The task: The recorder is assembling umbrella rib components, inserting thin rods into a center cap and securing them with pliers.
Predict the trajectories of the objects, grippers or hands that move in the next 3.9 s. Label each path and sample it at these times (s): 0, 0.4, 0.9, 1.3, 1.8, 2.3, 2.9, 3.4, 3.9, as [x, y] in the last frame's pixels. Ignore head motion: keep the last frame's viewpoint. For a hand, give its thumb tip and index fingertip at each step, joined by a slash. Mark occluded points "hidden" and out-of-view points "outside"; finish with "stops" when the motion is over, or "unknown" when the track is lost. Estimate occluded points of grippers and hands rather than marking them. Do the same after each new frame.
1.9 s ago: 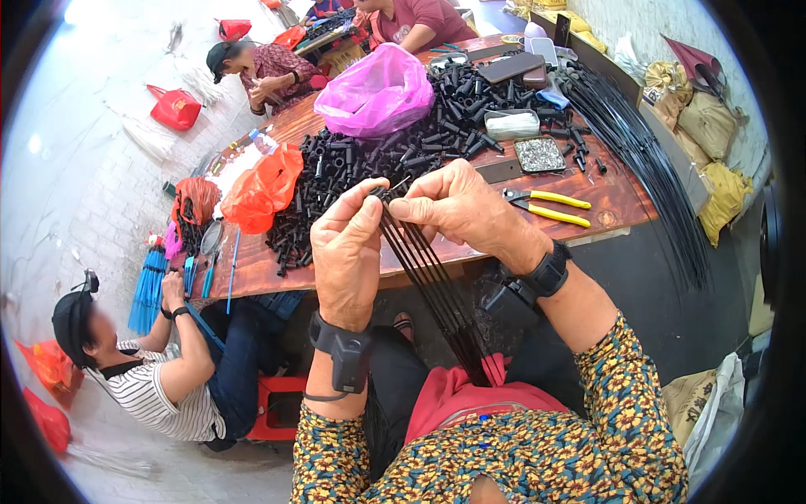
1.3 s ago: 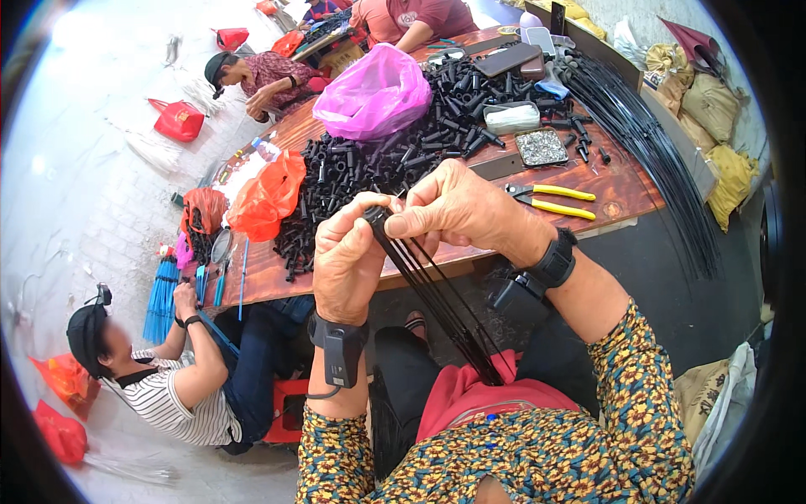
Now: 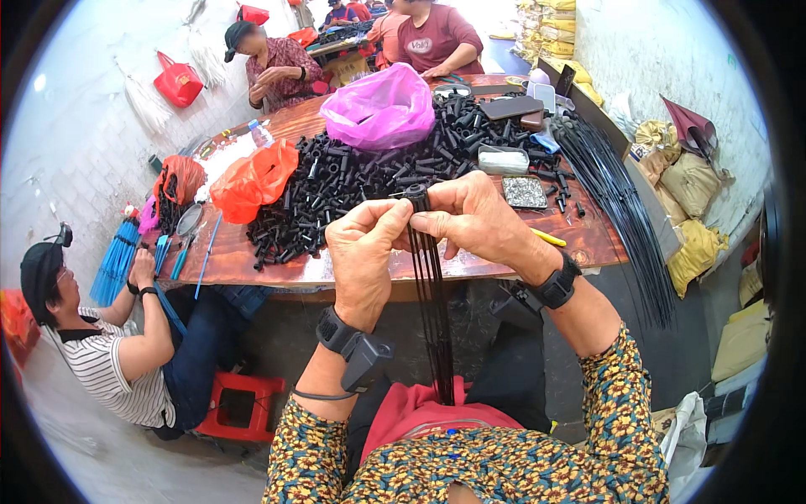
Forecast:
black umbrella rib bundle with center cap: [431, 290] [431, 289] [391, 251] [411, 308] [418, 327] [419, 325] [389, 348] [378, 339] [369, 350]
yellow-handled pliers: [544, 236] [544, 236] [544, 236] [544, 236] [544, 236] [544, 236] [530, 242] [422, 312] [402, 320]
left hand: [402, 205]/[406, 207] [404, 209]/[409, 204] [371, 178]/[366, 162] [392, 286]/[425, 276] [398, 299]/[419, 307] [381, 291]/[412, 300] [376, 337]/[398, 336] [325, 301]/[379, 283] [332, 321]/[379, 302]
right hand: [413, 220]/[414, 228] [419, 227]/[417, 244] [385, 295]/[384, 287] [403, 344]/[400, 346] [430, 321]/[419, 280] [454, 286]/[446, 258] [526, 257]/[535, 251] [445, 325]/[423, 289] [434, 312]/[409, 280]

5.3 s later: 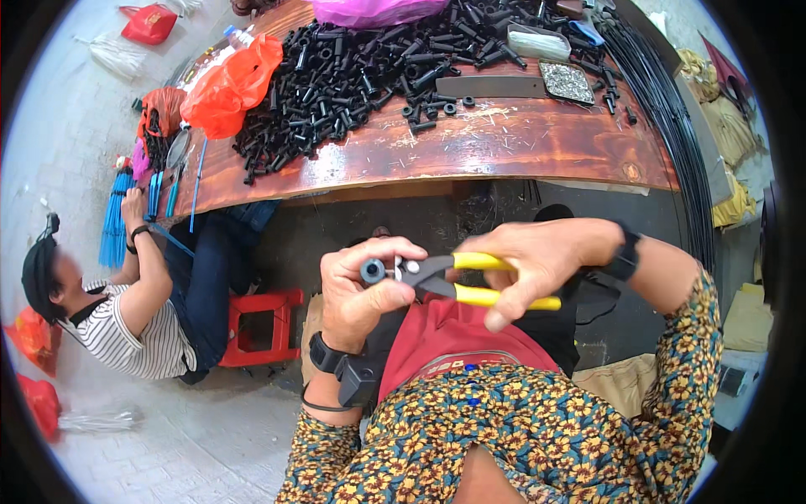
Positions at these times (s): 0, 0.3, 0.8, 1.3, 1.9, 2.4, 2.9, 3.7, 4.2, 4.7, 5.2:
black umbrella rib bundle with center cap: [375, 272] [383, 263] [387, 259] [379, 262] [398, 245] [438, 220] [458, 246] [456, 249] [440, 261] [436, 257] [450, 249]
yellow-handled pliers: [463, 278] [471, 277] [441, 238] [431, 230] [481, 206] [582, 63] [554, 79] [594, 56] [526, 146] [491, 147] [500, 149]
left hand: [416, 294]/[413, 236] [421, 288]/[418, 222] [305, 202]/[407, 211] [297, 207]/[392, 201] [326, 177]/[418, 180] [379, 188]/[429, 212] [433, 221]/[460, 227] [416, 195]/[462, 189] [437, 213]/[445, 175] [437, 219]/[433, 178] [392, 191]/[445, 169]
right hand: [492, 321]/[474, 284] [503, 327]/[484, 309] [481, 268]/[446, 221] [472, 232]/[441, 173] [504, 216]/[498, 195] [587, 90]/[585, 79] [567, 89]/[566, 83] [564, 75]/[564, 63] [473, 191]/[466, 158] [458, 214]/[446, 180] [469, 197]/[455, 170]

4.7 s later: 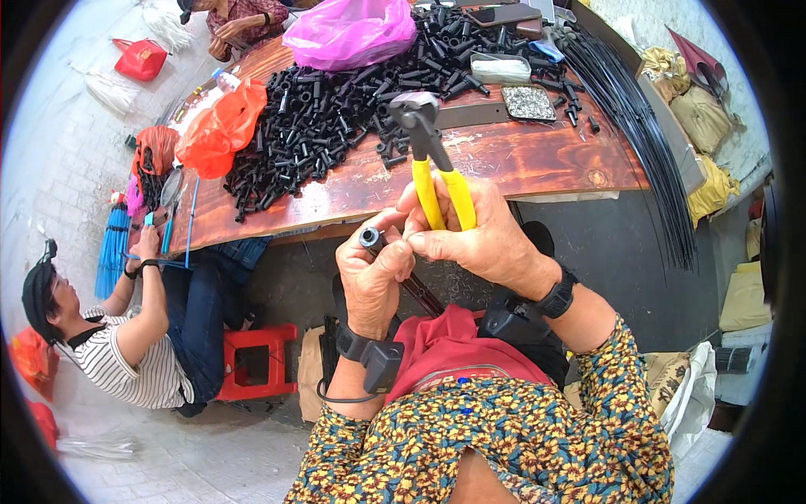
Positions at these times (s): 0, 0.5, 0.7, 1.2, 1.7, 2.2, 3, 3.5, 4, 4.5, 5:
black umbrella rib bundle with center cap: [407, 277] [419, 269] [419, 270] [421, 277] [425, 292] [392, 287] [388, 290] [381, 290] [374, 301] [367, 290] [369, 292]
yellow-handled pliers: [436, 174] [441, 175] [443, 179] [460, 183] [420, 250] [451, 241] [422, 235] [416, 245] [414, 245] [397, 240] [400, 241]
left hand: [403, 242]/[400, 207] [362, 222]/[410, 199] [358, 217]/[411, 205] [367, 217]/[417, 211] [376, 219]/[410, 200] [329, 229]/[395, 214] [335, 228]/[387, 219] [326, 231]/[382, 217] [320, 238]/[384, 232] [294, 227]/[365, 218] [302, 231]/[376, 226]
right hand: [419, 235]/[407, 208] [428, 220]/[413, 198] [422, 219]/[412, 195] [421, 234]/[415, 206] [420, 232]/[410, 214] [470, 249]/[470, 232] [468, 233]/[439, 195] [453, 244]/[444, 221] [458, 240]/[457, 225] [439, 233]/[439, 219] [445, 237]/[445, 224]

